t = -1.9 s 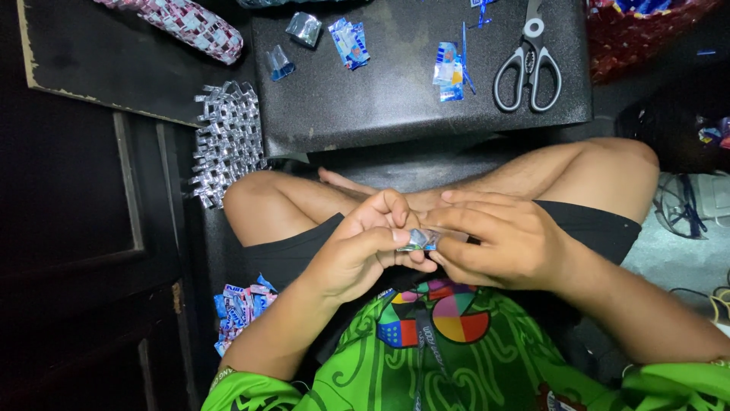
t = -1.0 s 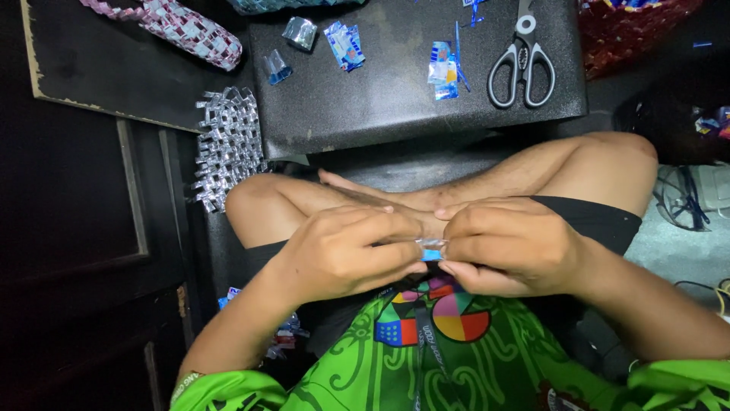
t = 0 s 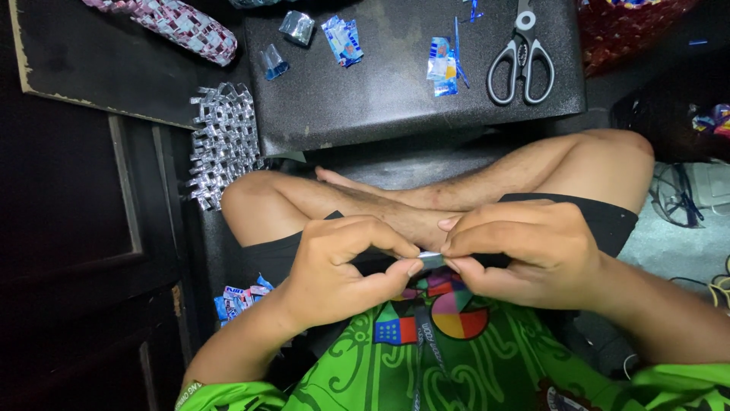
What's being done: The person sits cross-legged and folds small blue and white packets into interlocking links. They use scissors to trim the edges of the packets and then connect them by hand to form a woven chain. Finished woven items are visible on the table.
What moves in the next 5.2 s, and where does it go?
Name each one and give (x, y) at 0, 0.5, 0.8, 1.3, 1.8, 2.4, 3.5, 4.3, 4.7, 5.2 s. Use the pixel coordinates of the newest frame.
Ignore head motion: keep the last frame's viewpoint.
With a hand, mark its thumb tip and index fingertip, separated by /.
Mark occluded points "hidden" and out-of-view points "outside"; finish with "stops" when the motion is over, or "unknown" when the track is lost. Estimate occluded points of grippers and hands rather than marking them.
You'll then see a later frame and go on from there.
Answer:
small blue and silver foil packet: (431, 259) (424, 252) (423, 243) (427, 239) (428, 242) (421, 237) (416, 178) (421, 176) (418, 179) (418, 193)
left hand: (418, 261)/(416, 254) (412, 255)/(414, 258) (423, 254)/(416, 254) (422, 253)/(412, 245) (411, 251)/(421, 238) (410, 252)/(405, 249) (404, 182)/(402, 166) (404, 173)/(406, 161) (407, 184)/(410, 166) (408, 188)/(408, 188)
right hand: (445, 251)/(450, 256) (435, 251)/(435, 260) (433, 244)/(429, 244) (451, 255)/(441, 247) (452, 261)/(447, 248) (428, 251)/(435, 240) (431, 174)/(419, 168) (423, 185)/(423, 169) (434, 182)/(436, 181) (436, 188)/(427, 189)

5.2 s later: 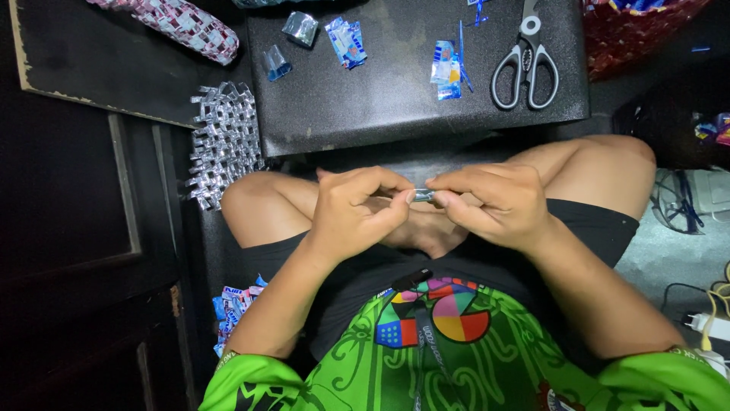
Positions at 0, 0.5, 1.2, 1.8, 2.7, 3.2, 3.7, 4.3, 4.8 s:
small blue and silver foil packet: (422, 195) (416, 195) (432, 186) (420, 186) (416, 184) (416, 178) (415, 167) (412, 169) (417, 158)
left hand: (412, 190)/(412, 190) (421, 204)/(415, 191) (417, 193)/(419, 181) (415, 196)/(414, 177) (417, 191)/(416, 175) (422, 188)/(419, 165) (420, 182)/(414, 150) (414, 180)/(419, 156) (413, 170)/(408, 128)
right hand: (440, 190)/(432, 191) (435, 196)/(433, 189) (439, 187)/(438, 174) (438, 179)/(434, 183) (433, 182)/(428, 187) (435, 170)/(428, 181) (433, 168)/(434, 153) (423, 175)/(426, 180) (427, 169)/(424, 170)

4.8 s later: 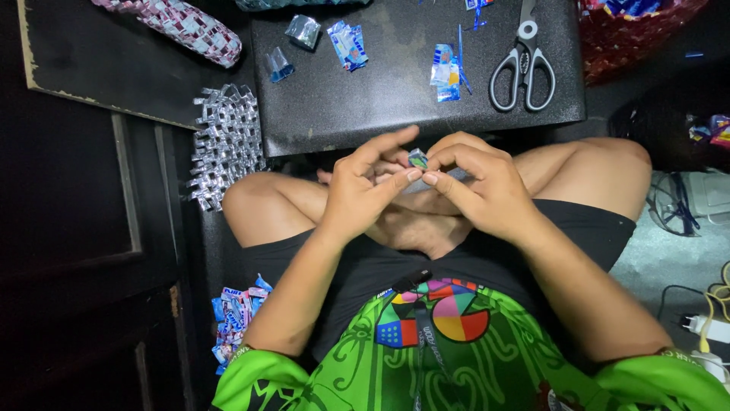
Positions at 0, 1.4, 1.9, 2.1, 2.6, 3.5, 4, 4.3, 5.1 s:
small blue and silver foil packet: (419, 161) (441, 186) (446, 188) (449, 193) (450, 200) (430, 203) (430, 197) (426, 192) (427, 184)
left hand: (415, 173)/(410, 132) (446, 204)/(437, 200) (448, 204)/(435, 209) (450, 211)/(435, 216) (451, 218)/(434, 219) (424, 214)/(413, 204) (422, 204)/(412, 195) (419, 195)/(418, 187) (409, 191)/(416, 196)
right hand: (428, 172)/(426, 172) (445, 174)/(441, 169) (447, 174)/(442, 169) (449, 179)/(446, 174) (447, 189)/(453, 185) (441, 198)/(439, 194) (438, 205)/(438, 190) (437, 191)/(436, 182) (449, 182)/(440, 178)

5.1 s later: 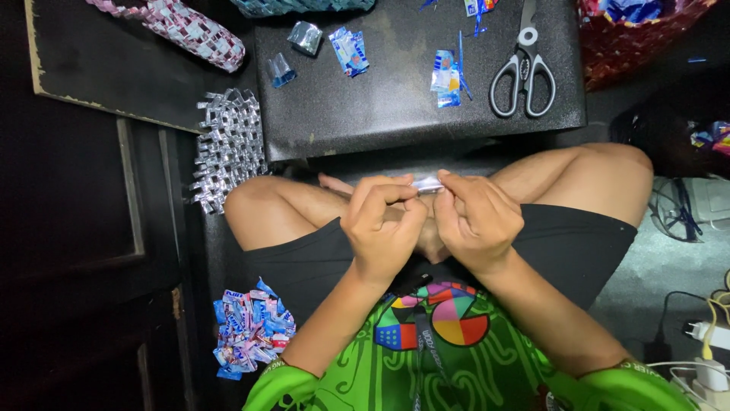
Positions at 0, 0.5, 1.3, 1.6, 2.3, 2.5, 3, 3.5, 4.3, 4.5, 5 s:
small blue and silver foil packet: (427, 184) (430, 181) (438, 187) (432, 192) (427, 178) (426, 177) (428, 172) (427, 179) (416, 190) (416, 187) (408, 192)
left hand: (408, 191)/(415, 195) (408, 193)/(420, 189) (421, 191)/(426, 185) (424, 196)/(427, 192) (417, 175)/(416, 166) (420, 176)/(419, 165) (419, 174)/(414, 157) (424, 177)/(421, 165) (409, 178)/(403, 171) (399, 172)/(391, 170) (401, 179)/(392, 176)
right hand: (448, 182)/(440, 178) (444, 183)/(443, 177) (442, 188)/(440, 176) (440, 191)/(440, 189) (448, 170)/(445, 156) (441, 176)/(443, 163) (437, 181)/(444, 161) (433, 189)/(442, 179) (426, 191)/(426, 199) (417, 201)/(434, 183) (417, 197)/(420, 205)

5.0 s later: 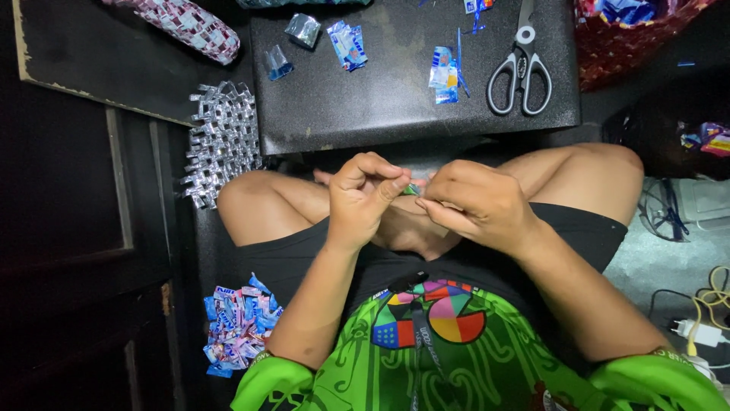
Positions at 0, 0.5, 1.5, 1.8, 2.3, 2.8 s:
small blue and silver foil packet: (412, 190) (413, 190) (414, 169) (421, 165) (421, 164) (411, 123)
left hand: (404, 177)/(395, 173) (400, 175)/(390, 173) (409, 168)/(393, 153) (413, 169)/(410, 158) (409, 166)/(409, 153) (396, 127)/(404, 118)
right hand: (421, 195)/(424, 202) (415, 201)/(422, 203) (432, 165)/(427, 164) (438, 158)/(430, 159) (433, 156)/(433, 145) (429, 121)/(422, 112)

